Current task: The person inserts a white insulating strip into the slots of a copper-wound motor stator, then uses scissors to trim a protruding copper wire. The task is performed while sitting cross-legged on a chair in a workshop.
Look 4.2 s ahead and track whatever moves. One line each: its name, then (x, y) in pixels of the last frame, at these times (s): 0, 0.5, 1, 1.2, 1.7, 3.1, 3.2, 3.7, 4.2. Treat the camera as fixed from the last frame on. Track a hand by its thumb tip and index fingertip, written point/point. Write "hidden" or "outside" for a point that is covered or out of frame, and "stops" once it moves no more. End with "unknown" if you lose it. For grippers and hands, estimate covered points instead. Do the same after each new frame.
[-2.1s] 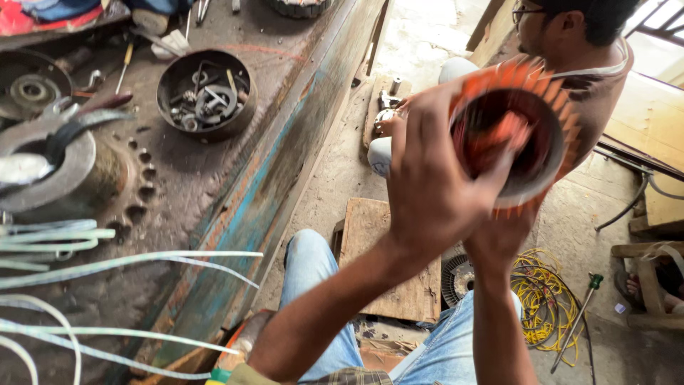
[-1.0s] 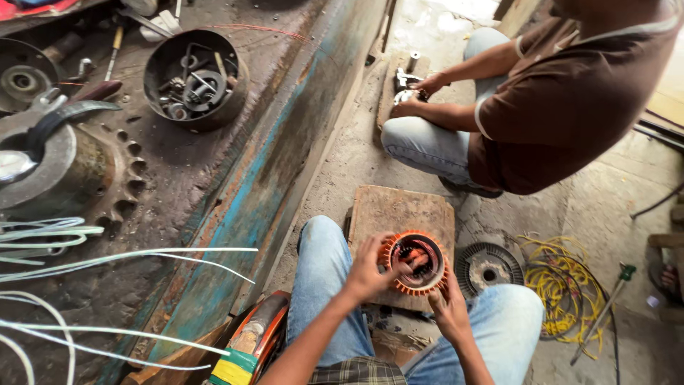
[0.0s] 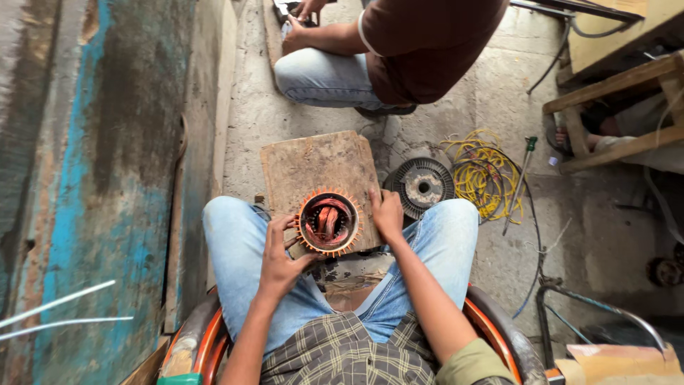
white insulating strip: hidden hidden hidden hidden (374, 276) (370, 305) (365, 304) (371, 285) (353, 287)
left hand: (322, 253)/(296, 213) (315, 254)/(294, 213) (314, 255)/(296, 217) (312, 257)/(297, 220) (312, 255)/(294, 218) (350, 324)/(342, 300) (347, 335)/(336, 300) (337, 304)/(337, 291) (310, 258)/(312, 228)
right hand: (372, 188)/(381, 188) (376, 182)/(371, 191) (378, 183)/(375, 194) (379, 188)/(377, 193) (375, 191)/(377, 194) (404, 302)/(385, 291) (405, 299)/(388, 283) (377, 292)/(357, 275) (368, 283)/(357, 274)

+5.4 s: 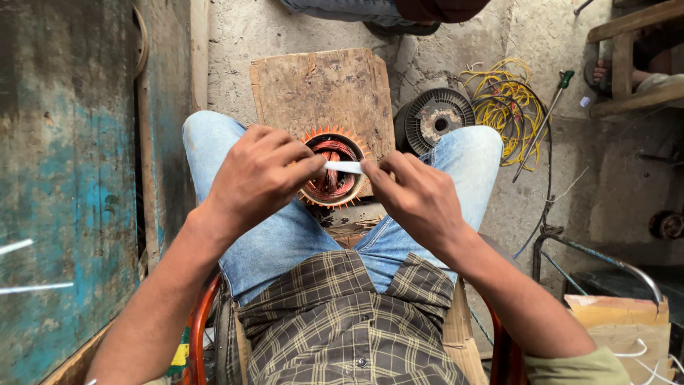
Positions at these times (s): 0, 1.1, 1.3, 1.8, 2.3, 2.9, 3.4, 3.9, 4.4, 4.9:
white insulating strip: (355, 168) (374, 156) (354, 153) (350, 155) (341, 149) (374, 140) (374, 140) (371, 147) (369, 147) (397, 154)
left hand: (314, 169)/(326, 156) (317, 158)/(304, 161) (316, 158)/(305, 161) (305, 156)/(305, 155) (310, 155)/(309, 150) (293, 186)/(294, 174) (298, 212)/(297, 200) (286, 172)/(286, 159) (332, 131)/(337, 99) (297, 139)/(286, 120)
right hand: (377, 180)/(365, 162) (380, 166)/(372, 149) (371, 176)/(359, 156) (367, 171)/(355, 149) (362, 167)/(354, 150) (384, 160)/(388, 156) (385, 159)/(389, 154) (383, 170)/(386, 166) (382, 174)/(386, 164) (412, 166)/(411, 154)

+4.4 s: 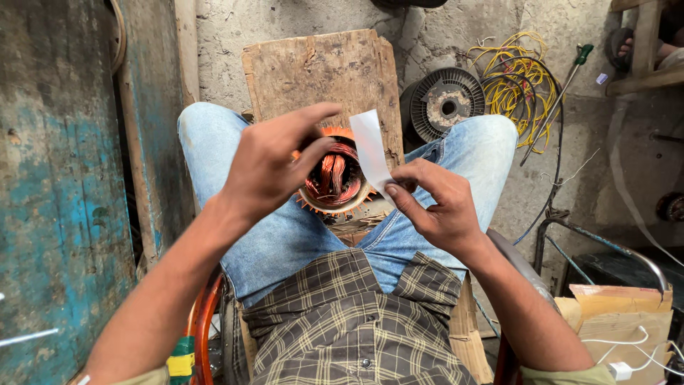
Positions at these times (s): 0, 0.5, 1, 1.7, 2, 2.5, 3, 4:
white insulating strip: (373, 158) (405, 166) (394, 175) (404, 164) (380, 162) (394, 150) (406, 153) (341, 162)
left hand: (332, 144)/(337, 109) (292, 162)/(279, 144) (348, 263)/(357, 241) (306, 176)/(307, 153) (318, 192)/(324, 175) (351, 188)/(349, 165) (354, 170)/(354, 167) (305, 168)/(310, 149)
right hand: (388, 189)/(392, 178) (421, 180)/(420, 169) (406, 189)/(408, 179) (415, 182)/(419, 171) (390, 191)/(395, 181) (401, 183)/(405, 173) (415, 178)/(418, 176) (366, 175)/(358, 157)

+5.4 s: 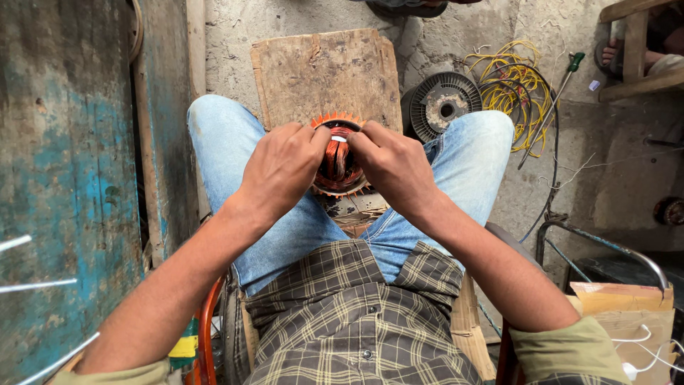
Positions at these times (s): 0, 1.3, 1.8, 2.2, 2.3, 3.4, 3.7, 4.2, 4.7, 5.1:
white insulating strip: (340, 139) (353, 158) (360, 165) (369, 181) (370, 182) (359, 175) (362, 170) (365, 182) (346, 190) (340, 180)
left hand: (313, 149)/(316, 144) (319, 159)/(325, 141) (315, 162)/(326, 140) stops
right hand: (358, 151)/(353, 140) (349, 143)/(359, 141) (381, 193)/(361, 167) (384, 177)/(357, 166) (386, 172)/(352, 163) (372, 178)/(364, 162) (382, 196)/(371, 184) (370, 209)/(372, 196) (352, 202)/(347, 188) (342, 189)/(351, 179)

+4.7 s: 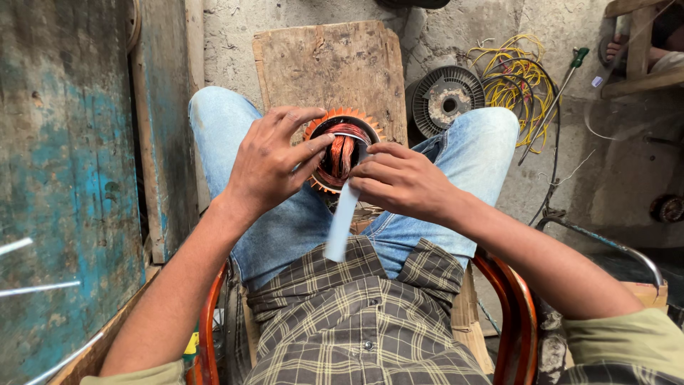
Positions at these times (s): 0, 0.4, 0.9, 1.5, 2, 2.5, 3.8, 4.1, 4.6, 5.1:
white insulating strip: (352, 186) (346, 176) (341, 179) (349, 183) (354, 175) (346, 176) (342, 133) stops
left hand: (317, 160)/(329, 137) (321, 162)/(331, 136) (326, 206)/(333, 144) (340, 186)/(331, 169) (349, 178)/(347, 151) (340, 213)/(339, 180) (321, 172)/(317, 168) (317, 175)/(323, 163) (323, 176)/(323, 168) (321, 169)/(318, 170)
right hand: (358, 199)/(353, 184) (347, 186)/(357, 175) (348, 186)/(353, 176) (357, 192)/(353, 184) (358, 185)/(357, 174) (352, 182)/(357, 175) (357, 179)/(356, 173) (359, 180)/(359, 171) (355, 180)/(355, 170) (356, 184)/(354, 176)

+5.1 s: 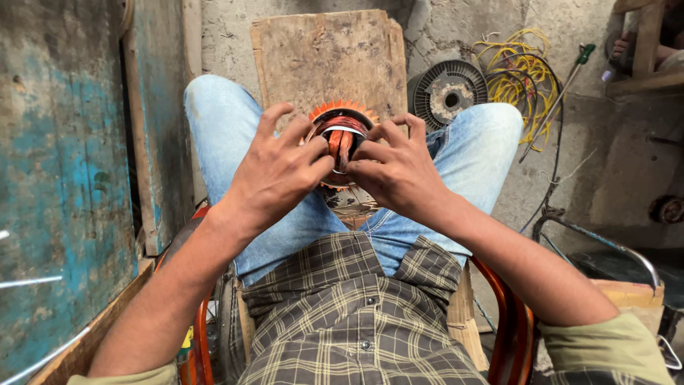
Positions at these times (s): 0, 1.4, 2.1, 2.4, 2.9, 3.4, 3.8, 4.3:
white insulating strip: (344, 129) (343, 129) (339, 129) (340, 128) (341, 128) (343, 127) (342, 129) (319, 131)
left hand: (319, 163)/(316, 164) (328, 166)/(320, 150) (327, 169)/(326, 140) (318, 165)/(324, 137) (317, 155)/(322, 136) (304, 171)/(304, 159) (317, 148)/(309, 141) (315, 147)/(304, 142)
right hand: (355, 179)/(353, 171) (351, 176)/(352, 166) (352, 180)/(347, 169) (354, 177)/(348, 165) (349, 181)/(348, 167) (346, 185)/(342, 168) (342, 185)/(340, 164) (330, 131)/(323, 116)

